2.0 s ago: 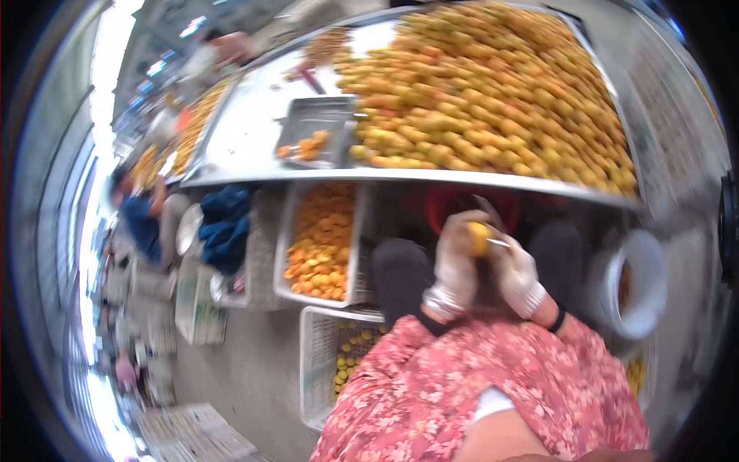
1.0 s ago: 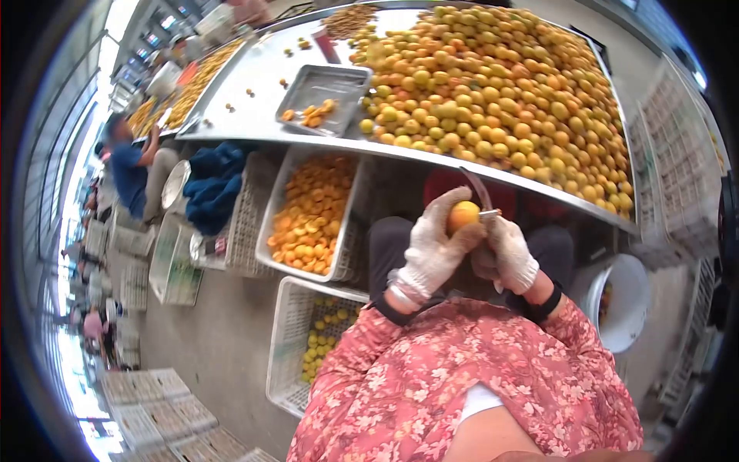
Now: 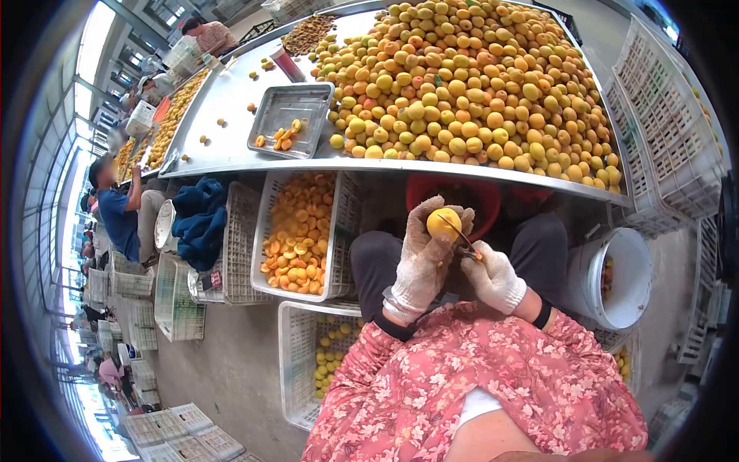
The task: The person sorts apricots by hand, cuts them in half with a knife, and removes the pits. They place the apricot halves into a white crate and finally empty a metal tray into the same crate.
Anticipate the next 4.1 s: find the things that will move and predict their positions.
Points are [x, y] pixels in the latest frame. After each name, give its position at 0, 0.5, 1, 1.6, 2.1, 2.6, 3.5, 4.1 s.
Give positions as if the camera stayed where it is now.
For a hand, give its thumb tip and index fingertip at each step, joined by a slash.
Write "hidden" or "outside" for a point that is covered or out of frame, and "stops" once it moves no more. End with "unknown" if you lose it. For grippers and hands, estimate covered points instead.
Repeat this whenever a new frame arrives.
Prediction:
yellow apricot: [443, 224] [448, 225] [459, 226] [460, 222] [458, 218] [456, 216] [459, 239] [457, 228]
curved knife with red handle: [468, 244] [461, 245] [471, 245] [471, 244] [470, 238] [473, 239] [477, 260] [473, 252]
left hand: [442, 234]/[442, 201] [427, 222]/[457, 210] [445, 225]/[458, 206] [452, 223]/[455, 195] [453, 216]/[463, 205] [434, 212]/[469, 210] [469, 244]/[464, 221] [470, 242]/[458, 210]
right hand: [464, 264]/[463, 257] [453, 259]/[453, 250] [463, 258]/[464, 248] [463, 258]/[465, 254] [464, 250]/[461, 248] [465, 253]/[464, 239] [467, 271]/[459, 271] [462, 262]/[454, 255]

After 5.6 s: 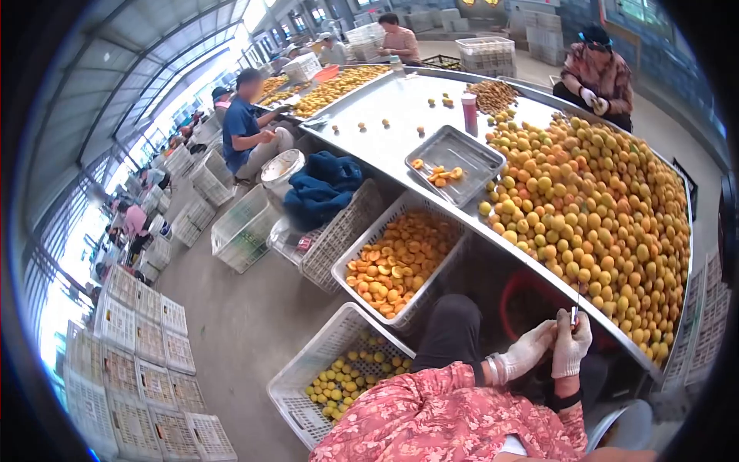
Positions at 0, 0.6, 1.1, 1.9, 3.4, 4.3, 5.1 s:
yellow apricot: hidden hidden hidden [548, 314] [539, 360] [539, 346] [538, 353]
curved knife with red handle: [575, 312] [577, 302] [555, 325] [588, 321] [573, 341] [569, 344] [600, 337]
left hand: [553, 332]/[562, 329] [560, 302]/[573, 304] [546, 321]/[568, 319] [526, 292]/[550, 308] [536, 345]/[542, 352] [544, 350]/[545, 334] [546, 360]/[549, 342]
right hand: [561, 313]/[566, 327] [568, 295]/[573, 306] [552, 311]/[559, 314] [571, 315]/[563, 304] [550, 350]/[549, 342] [548, 351]/[550, 339] [584, 328]/[587, 321]

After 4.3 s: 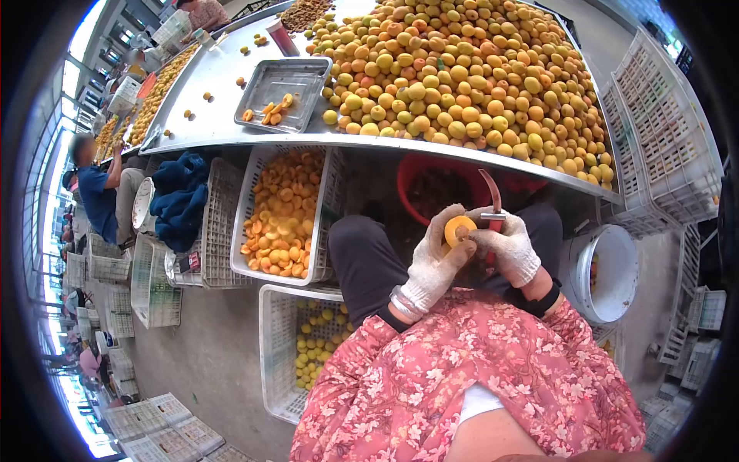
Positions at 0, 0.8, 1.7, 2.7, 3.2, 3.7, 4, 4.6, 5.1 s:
yellow apricot: [460, 231] [463, 239] [473, 252] [477, 274] [483, 284] [477, 279] [474, 278] [479, 294] [482, 303]
curved knife with red handle: [494, 213] [530, 191] [542, 204] [527, 198] [542, 212] [543, 211] [550, 221] [524, 225] [528, 224]
left hand: [466, 234]/[459, 214] [476, 243]/[468, 220] [483, 253]/[478, 230] [494, 286]/[488, 254] [499, 300]/[494, 265] [492, 296]/[487, 263] [494, 297]/[485, 266] [490, 316]/[492, 282] [490, 326]/[499, 293]
right hand: [473, 232]/[468, 217] [502, 190]/[501, 179] [509, 207]/[508, 196] [508, 208]/[504, 220] [531, 207]/[524, 227] [525, 207]/[521, 223] [525, 223]/[523, 229] [494, 238]/[497, 243] [515, 232]/[514, 252]

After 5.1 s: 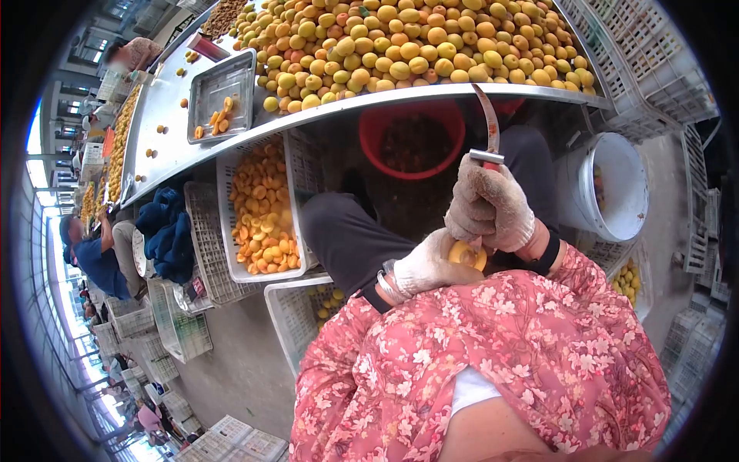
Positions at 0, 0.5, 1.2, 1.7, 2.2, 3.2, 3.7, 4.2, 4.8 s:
yellow apricot: [466, 256] [442, 223] [447, 232] [456, 243] [441, 225] [445, 231] [421, 207] [427, 217] [415, 195]
curved knife with red handle: [490, 154] [496, 139] [499, 151] [471, 163] [485, 142] [466, 138] [465, 145] [439, 174] [420, 179]
left hand: [481, 282]/[486, 240] [457, 227]/[443, 196] [466, 244]/[459, 214] [470, 257]/[474, 228] [465, 234]/[444, 206] [466, 240]/[447, 210] [417, 190]/[428, 180] [382, 176]/[429, 178] [395, 164]/[415, 167]
right hand: [474, 168]/[481, 193] [471, 142]/[467, 161] [469, 163]/[471, 172] [442, 187]/[452, 198] [460, 151]/[460, 164] [456, 135]/[455, 157] [447, 159]/[445, 168] [431, 218]/[415, 199] [415, 198]/[407, 177]

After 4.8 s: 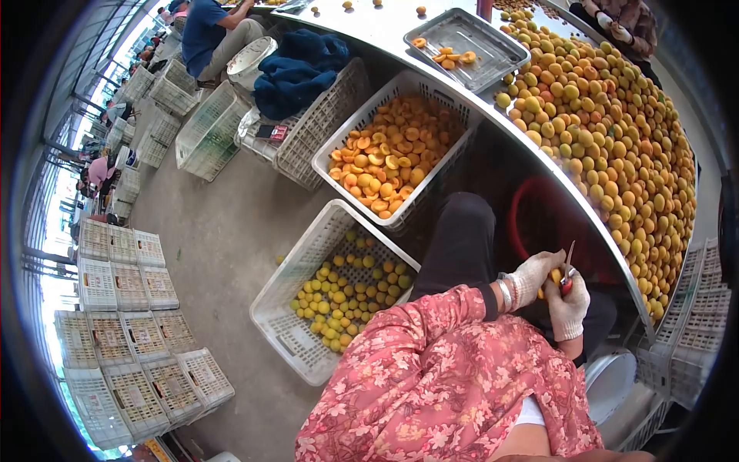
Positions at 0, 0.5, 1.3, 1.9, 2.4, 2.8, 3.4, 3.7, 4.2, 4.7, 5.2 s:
yellow apricot: [552, 280] [540, 265] [441, 121] hidden hidden hidden hidden hidden hidden hidden hidden
curved knife with red handle: [567, 275] [576, 274] [593, 254] [598, 228] [593, 229] [591, 241] [573, 259] [570, 255] [566, 247] [559, 254] [556, 254]
metal tray: [466, 50] [466, 50] [466, 50] [470, 52] [473, 49] [420, 32] [360, 148] [381, 125] [393, 97] [367, 95] [348, 102]
small batch of apricot halves: [448, 57] [448, 57] [448, 57] [451, 54] [452, 52] [396, 41] [348, 154] [394, 123] [411, 123] hidden hidden
left hand: [563, 250]/[567, 264] [546, 238]/[552, 228] [438, 110]/[435, 111] [445, 57]/[425, 47] [459, 56]/[452, 53] [407, 58]/[390, 48] [335, 158]/[327, 144] [352, 121]/[346, 114] [371, 89]/[362, 78] [349, 96]/[342, 77] [312, 118]/[306, 108]
right hand: [551, 281]/[562, 266] [553, 276]/[560, 266] [577, 259]/[579, 257] [585, 229]/[590, 224] [578, 229]/[582, 222] [578, 245]/[583, 240] [561, 267]/[569, 261] [560, 265]/[568, 258] [558, 257]/[565, 249] [553, 265]/[563, 260] [548, 266]/[559, 264]

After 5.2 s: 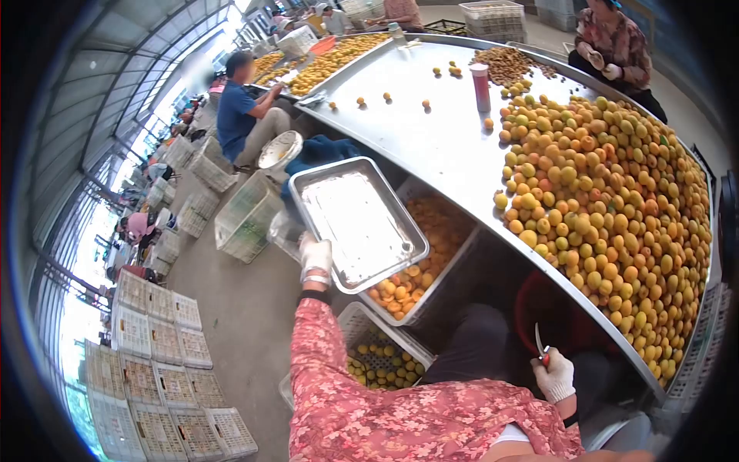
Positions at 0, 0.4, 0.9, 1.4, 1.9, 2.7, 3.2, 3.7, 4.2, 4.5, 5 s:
curved knife with red handle: [543, 351] [545, 345] [556, 336] [563, 285] [560, 276] stops
metal tray: [357, 223] [405, 176] [444, 159] stops
left hand: [325, 242]/[321, 231] [379, 196]/[375, 190] [426, 165]/[417, 165] [420, 263]/[398, 236] [431, 253]/[409, 230] [448, 233]/[448, 211] [431, 218]/[425, 200] [427, 268]/[424, 251] [401, 236]/[397, 225] [406, 279]/[400, 263] [421, 241]/[410, 222]
right hand: [534, 362]/[545, 360] [536, 355]/[548, 356] [546, 343]/[554, 340] [563, 288]/[562, 274] [555, 275]/[557, 267] [552, 267]/[552, 263] stops

